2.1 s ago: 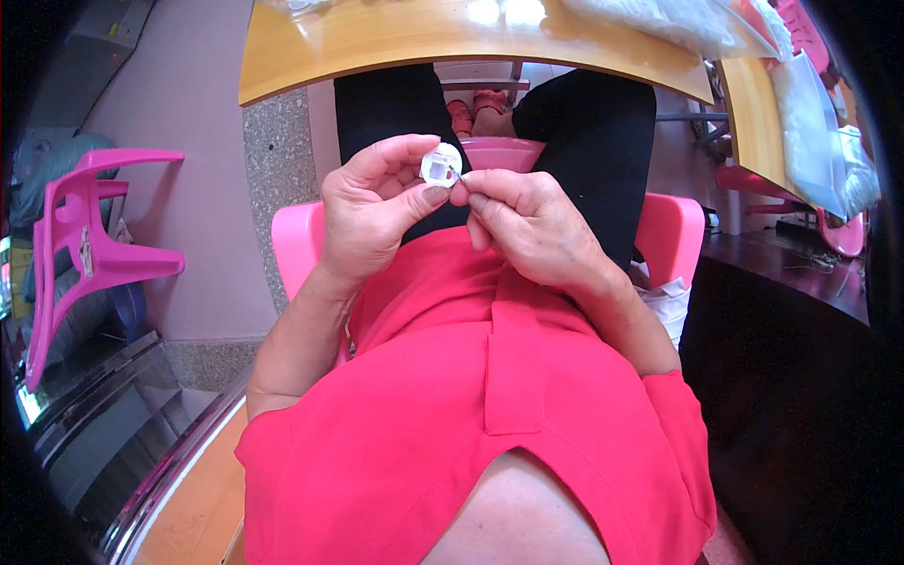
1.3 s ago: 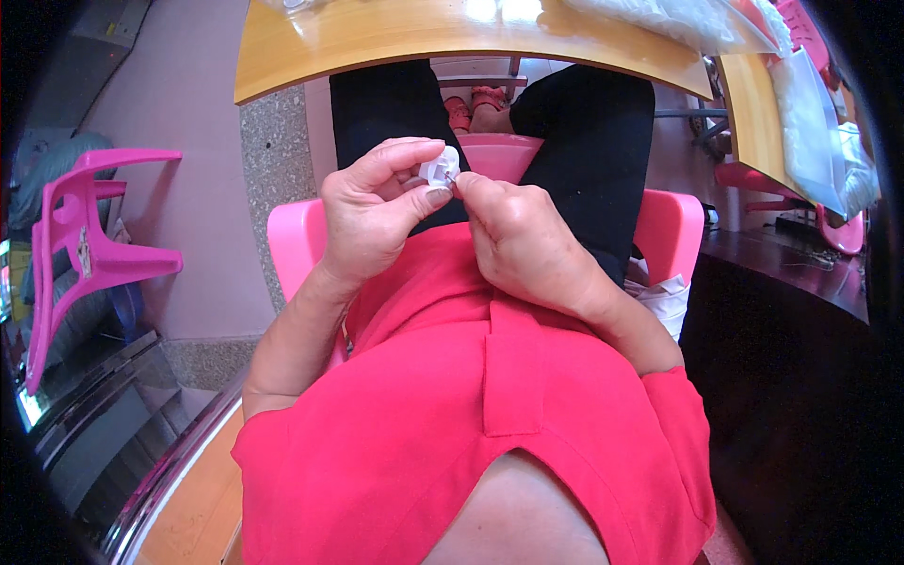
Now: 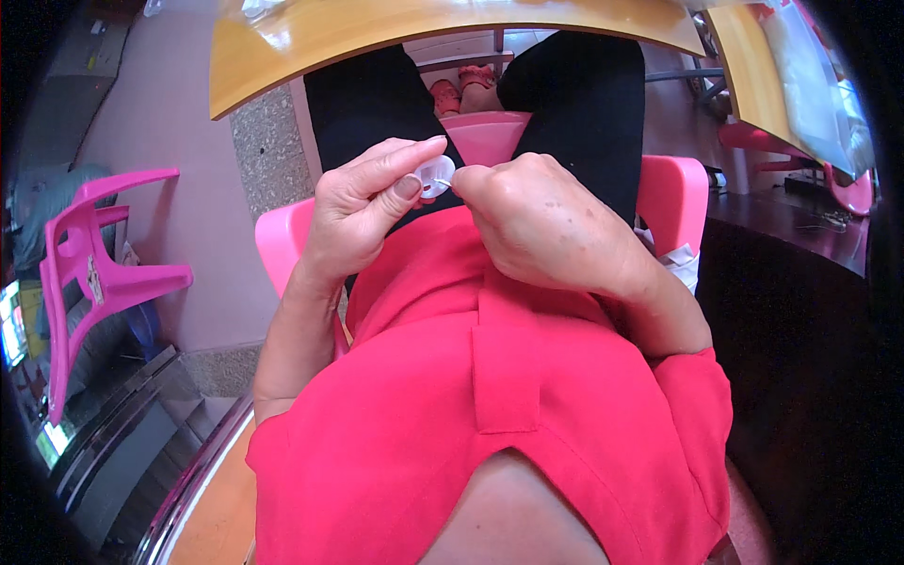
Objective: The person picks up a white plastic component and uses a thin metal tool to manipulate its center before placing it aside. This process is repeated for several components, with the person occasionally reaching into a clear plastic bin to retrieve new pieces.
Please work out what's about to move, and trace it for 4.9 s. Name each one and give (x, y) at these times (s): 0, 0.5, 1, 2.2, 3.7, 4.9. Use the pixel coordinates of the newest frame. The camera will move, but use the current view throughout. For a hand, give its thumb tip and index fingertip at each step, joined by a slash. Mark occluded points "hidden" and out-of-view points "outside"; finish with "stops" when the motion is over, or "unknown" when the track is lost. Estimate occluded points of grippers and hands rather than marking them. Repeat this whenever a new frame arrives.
thin metal tool: (446, 184) (442, 189) (445, 194) (462, 169) (511, 132) (469, 130)
left hand: (424, 183)/(443, 145) (423, 177)/(445, 160) (426, 185)/(450, 168) (406, 168)/(435, 146) outside (424, 171)/(442, 137)
right hand: (489, 206)/(484, 200) (481, 201)/(474, 206) (484, 210)/(477, 213) (511, 199)/(505, 186) (536, 160)/(534, 158) (462, 157)/(448, 152)

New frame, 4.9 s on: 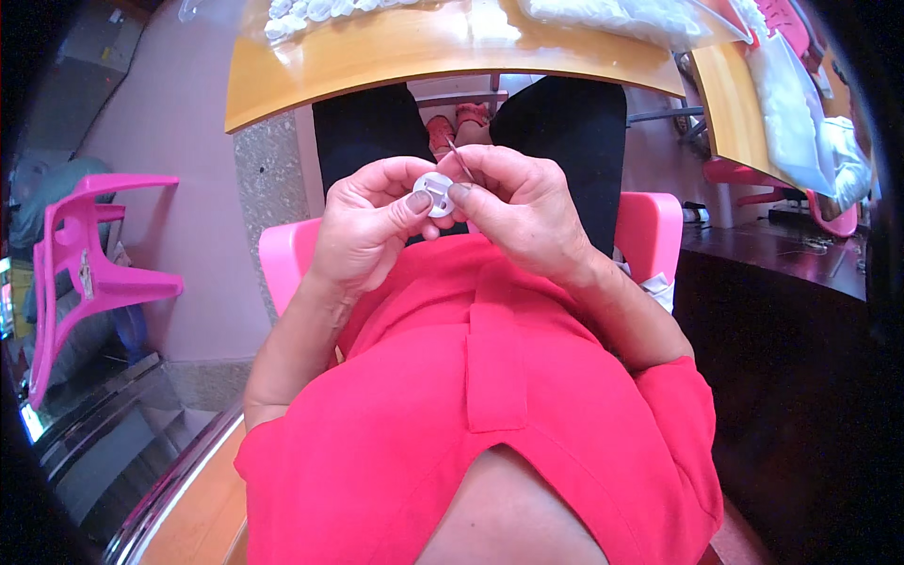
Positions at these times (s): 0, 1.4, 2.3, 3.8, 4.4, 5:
round white plastic component: (434, 195) (438, 192) (444, 187) (449, 202) (434, 191) (451, 209)
thin metal tool: (462, 162) (460, 207) (464, 192) (461, 204) (459, 196) (461, 209)
left hand: (421, 197)/(437, 168) (427, 209)/(435, 167) (421, 190)/(438, 161) (440, 208)/(452, 186) (413, 186)/(433, 164) (435, 201)/(449, 183)
right hand: (454, 185)/(443, 181) (479, 233)/(462, 202) (483, 218)/(469, 202) (483, 230)/(486, 215) (490, 219)/(485, 216) (492, 230)/(488, 224)

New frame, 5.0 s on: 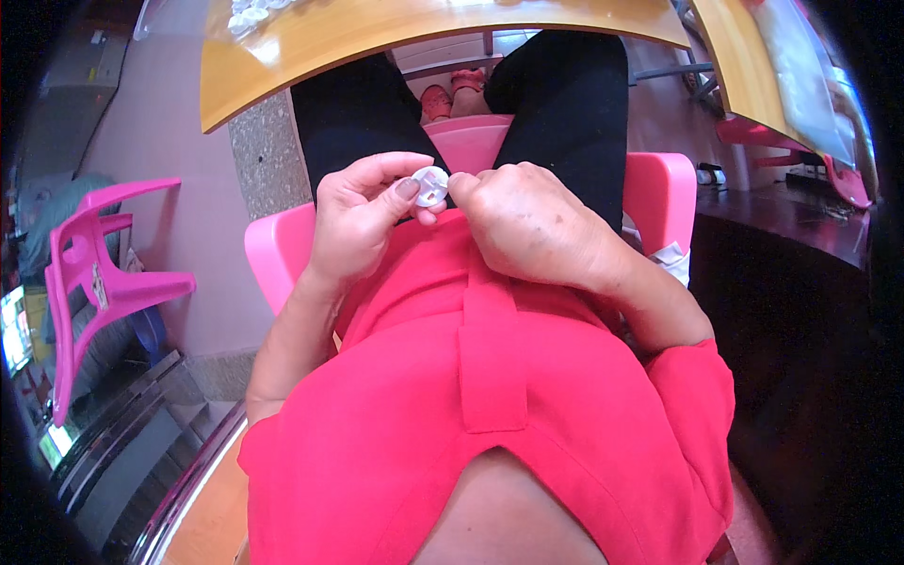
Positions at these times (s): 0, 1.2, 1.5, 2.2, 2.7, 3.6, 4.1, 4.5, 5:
round white plastic component: (431, 186) (411, 156) (409, 158) (439, 179) (423, 175) (431, 194) (450, 206) (400, 169) (394, 172)
thin metal tool: (445, 185) (432, 166) (427, 166) (440, 173) (449, 178) (442, 203) (459, 174) (474, 150) (460, 173)
left hand: (412, 180)/(427, 158) (399, 168)/(403, 138) (401, 171)/(405, 140) (440, 185)/(443, 168) (404, 174)/(422, 153) (418, 183)/(433, 172) (446, 187)/(445, 185) (375, 152)/(392, 146) (368, 156)/(387, 163)
right hand: (480, 205)/(476, 199) (445, 181)/(432, 185) (443, 187)/(435, 185) (471, 209)/(474, 196) (494, 200)/(487, 190) (481, 223)/(479, 213) (488, 229)/(492, 216) (520, 180)/(506, 160) (497, 191)/(491, 177)

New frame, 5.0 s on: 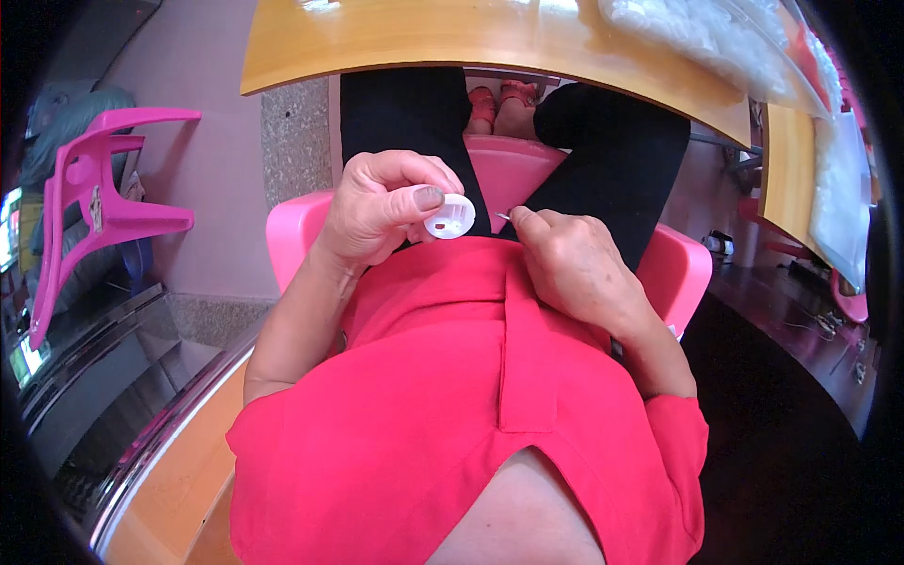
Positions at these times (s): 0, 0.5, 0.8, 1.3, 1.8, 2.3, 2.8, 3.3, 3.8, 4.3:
round white plastic component: (451, 216) (447, 215) (353, 85) hidden hidden hidden hidden hidden hidden hidden
round white plastic component: hidden hidden hidden hidden hidden outside (500, 198) (480, 209) (481, 206) (473, 216)
thin metal tool: (504, 216) (508, 210) (505, 210) (506, 213) (509, 204) (512, 190) (546, 193) (510, 183) (523, 198) (489, 227)
left hand: (430, 195)/(444, 202) (428, 191)/(449, 199) (293, 82)/(305, 48) unknown
right hand: (535, 245)/(533, 229) (537, 233)/(529, 216) (532, 236)/(529, 225) (526, 232)/(523, 235) (530, 232)/(524, 232) (534, 219)/(532, 213) (533, 218)/(511, 203) (500, 208)/(480, 196) (517, 230)/(504, 203) (506, 254)/(494, 216)

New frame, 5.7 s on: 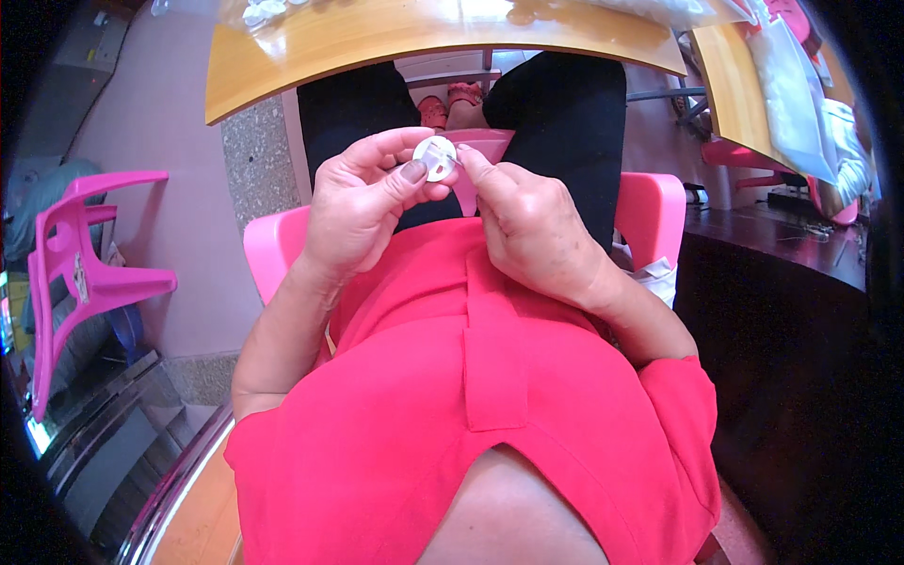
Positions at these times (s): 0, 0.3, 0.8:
round white plastic component: (435, 158) (437, 159) (443, 175)
left hand: (414, 164)/(430, 131) (418, 165)/(432, 134) (430, 184)/(442, 153)
right hand: (490, 203)/(472, 154) (487, 204)/(470, 158) (486, 212)/(480, 189)

